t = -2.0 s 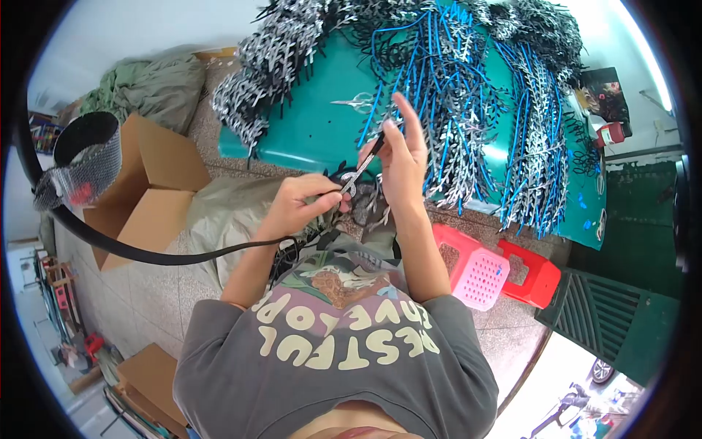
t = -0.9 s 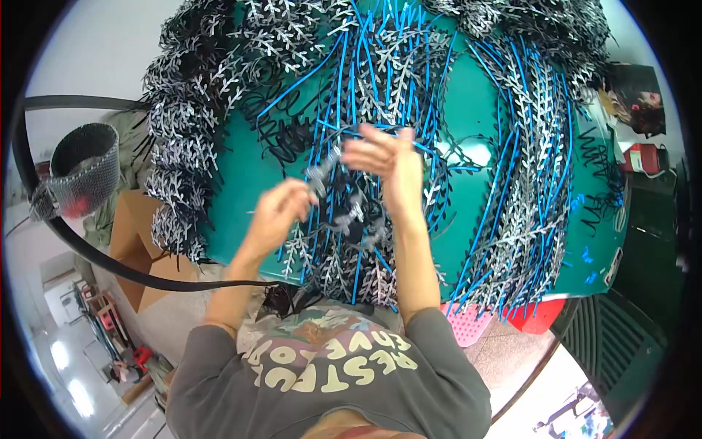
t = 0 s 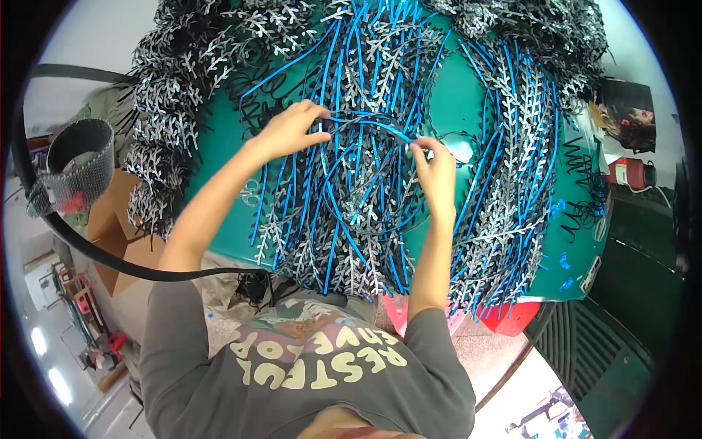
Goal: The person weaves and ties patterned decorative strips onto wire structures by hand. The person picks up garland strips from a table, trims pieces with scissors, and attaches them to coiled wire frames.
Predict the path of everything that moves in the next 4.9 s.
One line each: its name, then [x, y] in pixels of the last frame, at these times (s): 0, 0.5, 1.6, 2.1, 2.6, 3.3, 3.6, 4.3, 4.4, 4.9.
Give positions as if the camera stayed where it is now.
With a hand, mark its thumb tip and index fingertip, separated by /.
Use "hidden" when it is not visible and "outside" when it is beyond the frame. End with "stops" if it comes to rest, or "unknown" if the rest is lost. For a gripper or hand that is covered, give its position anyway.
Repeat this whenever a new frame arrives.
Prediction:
silver and black leaf strip: [378, 124] [476, 310] [199, 315] outside [429, 430] [347, 336] [351, 334] [342, 346] [346, 344] [343, 322]
blue edging strip: [371, 122] [265, 253] [249, 330] outside [425, 435] [336, 334] [338, 332] [331, 345] [336, 342] [364, 329]
left hand: [326, 136]/[325, 119] [293, 168]/[343, 139] [130, 319]/[143, 318] [246, 333]/[251, 314] [236, 343]/[247, 328] [273, 309]/[278, 305] [275, 313]/[280, 308] [273, 319]/[277, 315] [277, 323]/[281, 318] [271, 307]/[275, 302]
right hand: [421, 141]/[424, 139] [503, 333]/[524, 293] [365, 278]/[365, 279] unknown

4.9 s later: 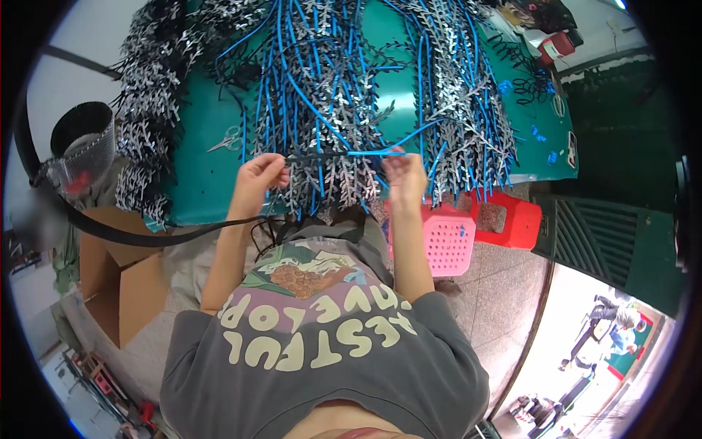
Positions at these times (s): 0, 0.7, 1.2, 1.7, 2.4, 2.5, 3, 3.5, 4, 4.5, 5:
silver and black leaf strip: [356, 155] [399, 119] [396, 112] [404, 127] [310, 180] [281, 192] [302, 189] [300, 196] [294, 206] [267, 239] [227, 264]
blue edging strip: [378, 153] [473, 125] [460, 131] [483, 146] [381, 179] [344, 178] [324, 166] [314, 175] [302, 187] [280, 230] [245, 270]
left hand: [279, 161]/[284, 160] [234, 149]/[236, 150] [218, 135]/[220, 136] [224, 112]/[230, 108] [168, 194]/[171, 195] [165, 223]/[168, 227] [257, 210]/[253, 199] [302, 212]/[294, 199] [304, 221]/[286, 207] [307, 233]/[294, 221] [258, 289]/[251, 281]
right hand: [411, 154]/[404, 154] [544, 145]/[539, 145] [506, 149]/[506, 144] [552, 177]/[548, 170] [462, 172]/[456, 174] [415, 156]/[412, 159] [359, 117]/[361, 124] [314, 118]/[320, 126] [271, 157]/[277, 161] [220, 256]/[228, 254] [195, 219]/[201, 212]

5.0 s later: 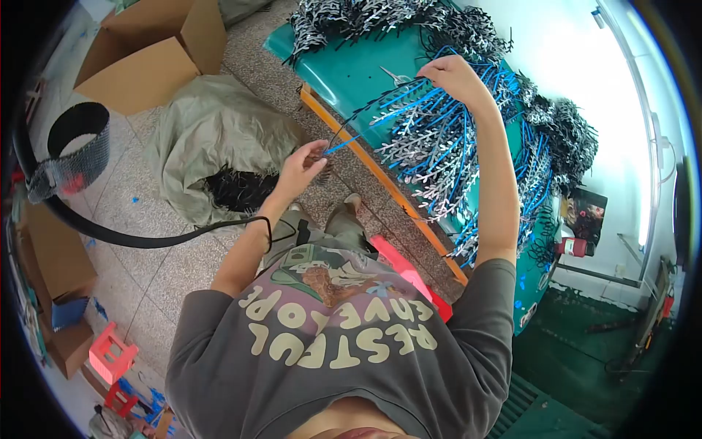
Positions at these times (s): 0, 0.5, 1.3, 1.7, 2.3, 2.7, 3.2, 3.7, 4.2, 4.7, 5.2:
silver and black leaf strip: [356, 113] [265, 171] [228, 150] [210, 160] [172, 180] [220, 154] [258, 122] [266, 147] [269, 143] [215, 90] [147, 126]
blue edging strip: [362, 133] [339, 146] [388, 136] [321, 141] [261, 142] [273, 100] [287, 112] [295, 118] [287, 118] [324, 163] hidden
left hand: [325, 160]/[325, 149] [253, 169]/[259, 181] [138, 180]/[142, 188] [176, 163]/[182, 177] [130, 223]/[141, 227] [164, 183]/[164, 170] [266, 111]/[264, 106] [279, 112]/[283, 114] [257, 99]/[265, 103] [173, 33]/[188, 30] unknown
right hand: [424, 70]/[418, 73] [396, 119]/[406, 121] [516, 130]/[521, 144] [391, 144]/[392, 140] [269, 145]/[266, 146] [261, 103]/[261, 103] [298, 125]/[307, 121] [306, 132]/[309, 136] [309, 136]/[304, 141] [314, 175]/[321, 172] [247, 149]/[225, 165]

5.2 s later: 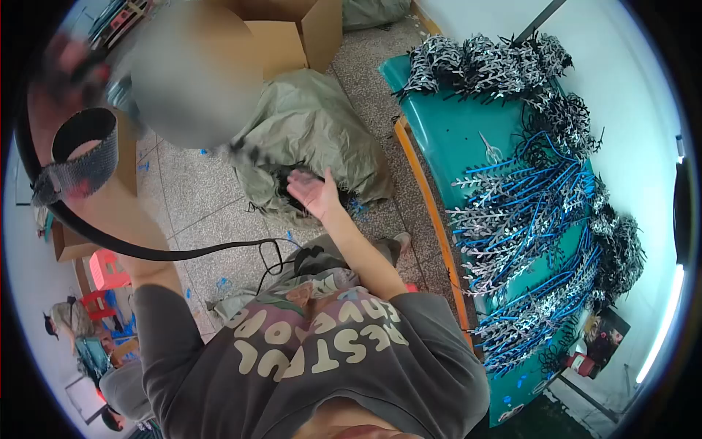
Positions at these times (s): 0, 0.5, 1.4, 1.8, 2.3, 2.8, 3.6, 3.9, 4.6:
silver and black leaf strip: [247, 154] [432, 193] [423, 220] [412, 225] [418, 204] [469, 207] [511, 207] [522, 231] [533, 227]
black spiral coil: hidden hidden hidden hidden [538, 116] [517, 102] [490, 107] [495, 80] [531, 137]
black spiral coil: hidden hidden hidden hidden hidden [521, 119] [512, 136] [521, 109] hidden
right hand: [325, 167]/[299, 173] [489, 195]/[484, 189] [419, 250]/[424, 242] [409, 242]/[414, 237] [412, 220]/[413, 218] [449, 209]/[457, 205] [529, 213]/[528, 210] [528, 233]/[526, 231] [552, 221]/[550, 219]

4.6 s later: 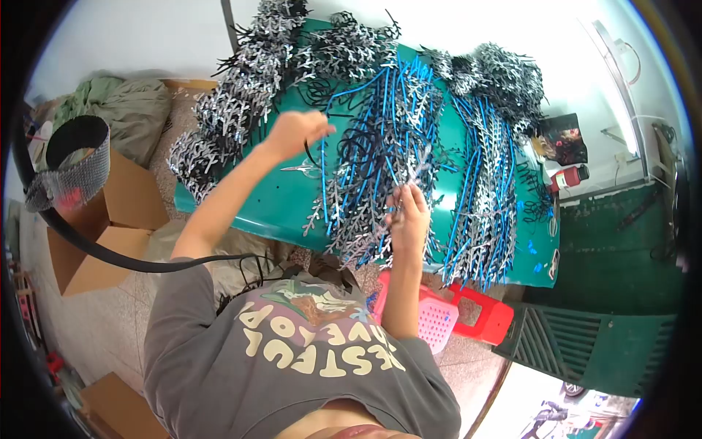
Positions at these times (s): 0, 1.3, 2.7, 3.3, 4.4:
silver and black leaf strip: [393, 214] [346, 166] [278, 217] [278, 225] [186, 256]
black spiral coil: [318, 137] [277, 131] [278, 203] [259, 223] [190, 238]
black spiral coil: hidden [271, 121] [258, 192] stops
left hand: [326, 132]/[324, 126] [263, 115]/[275, 123] [263, 201]/[264, 191] [257, 214]/[257, 206] [178, 254]/[191, 250]
right hand: [406, 187]/[403, 186] [353, 134]/[354, 133] [281, 230]/[284, 228] [278, 237]/[282, 233] [325, 165]/[325, 163]

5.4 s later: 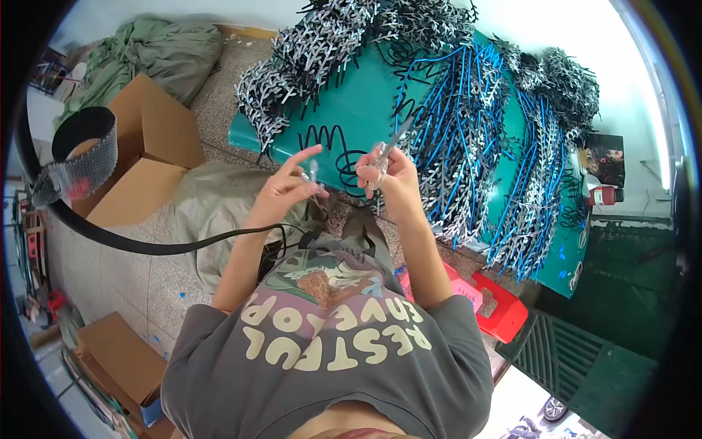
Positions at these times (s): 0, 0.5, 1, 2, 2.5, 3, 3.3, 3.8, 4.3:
small metal scissors: [386, 151] [370, 170] [368, 172] [322, 137] [323, 131] [324, 129] [325, 128] [347, 123] [369, 127]
silver and black leaf strip: [317, 195] [332, 205] [340, 198] [306, 213] [307, 215] [311, 213] [310, 212] [313, 214] [286, 192]
black spiral coil: [349, 170] [340, 166] [333, 168] [305, 196] [301, 189] [304, 185] [304, 183] [309, 189] [306, 192]
left hand: [313, 189]/[322, 191] [331, 188]/[336, 190] [336, 191]/[334, 190] [299, 199]/[302, 205] [296, 191]/[301, 198] [300, 185]/[305, 192] [301, 182]/[306, 190] [302, 189]/[306, 196] [287, 191]/[295, 198]
right hand: [362, 169]/[372, 159] [372, 190]/[392, 178] [371, 191]/[392, 179] [326, 154]/[341, 139] [327, 147]/[345, 133] [323, 147]/[345, 133] [322, 145]/[345, 133] [341, 132]/[361, 130] [397, 153]/[396, 149]

